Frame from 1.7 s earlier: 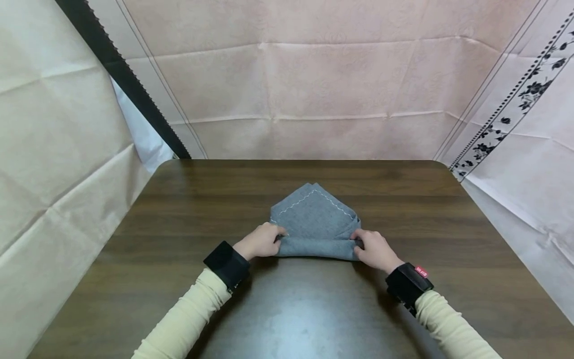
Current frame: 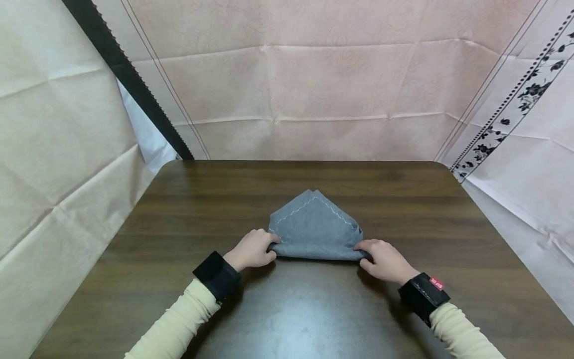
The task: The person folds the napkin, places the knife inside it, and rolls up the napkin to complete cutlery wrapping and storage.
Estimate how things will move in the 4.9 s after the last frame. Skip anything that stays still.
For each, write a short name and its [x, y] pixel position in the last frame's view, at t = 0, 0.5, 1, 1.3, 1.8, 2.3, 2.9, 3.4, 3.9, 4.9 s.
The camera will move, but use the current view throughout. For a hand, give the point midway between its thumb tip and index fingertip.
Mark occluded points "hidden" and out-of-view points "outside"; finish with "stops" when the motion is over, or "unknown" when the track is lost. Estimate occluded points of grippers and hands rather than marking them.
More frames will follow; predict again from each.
left hand: [275, 249] [272, 236] [271, 228] [271, 227] [273, 230] [269, 240] [270, 245] [268, 238] [270, 233] [284, 241]
right hand: [356, 254] [358, 243] [357, 235] [356, 234] [354, 235] [354, 244] [359, 255] [359, 250] [358, 236] [342, 247]

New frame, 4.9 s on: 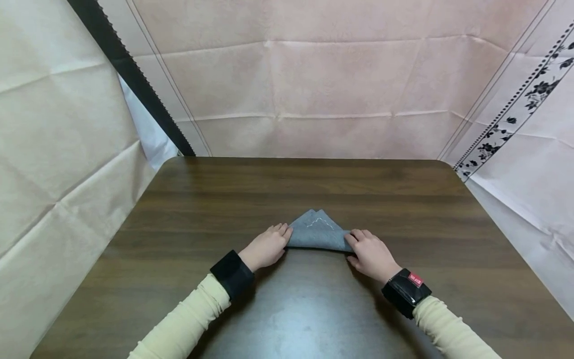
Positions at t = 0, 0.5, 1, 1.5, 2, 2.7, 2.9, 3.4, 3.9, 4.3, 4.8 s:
gray cloth napkin: [317, 234] [317, 234] [317, 234] [316, 247] [316, 254] [314, 247] [315, 244] [316, 240] [316, 237] [315, 238] hidden
left hand: [287, 239] [285, 237] [286, 236] [284, 250] [281, 258] [278, 238] [277, 233] [275, 226] [276, 220] [289, 245] unknown
right hand: [345, 246] [348, 242] [349, 243] [351, 256] [349, 263] [351, 244] [352, 236] [352, 228] [351, 223] [336, 248] unknown

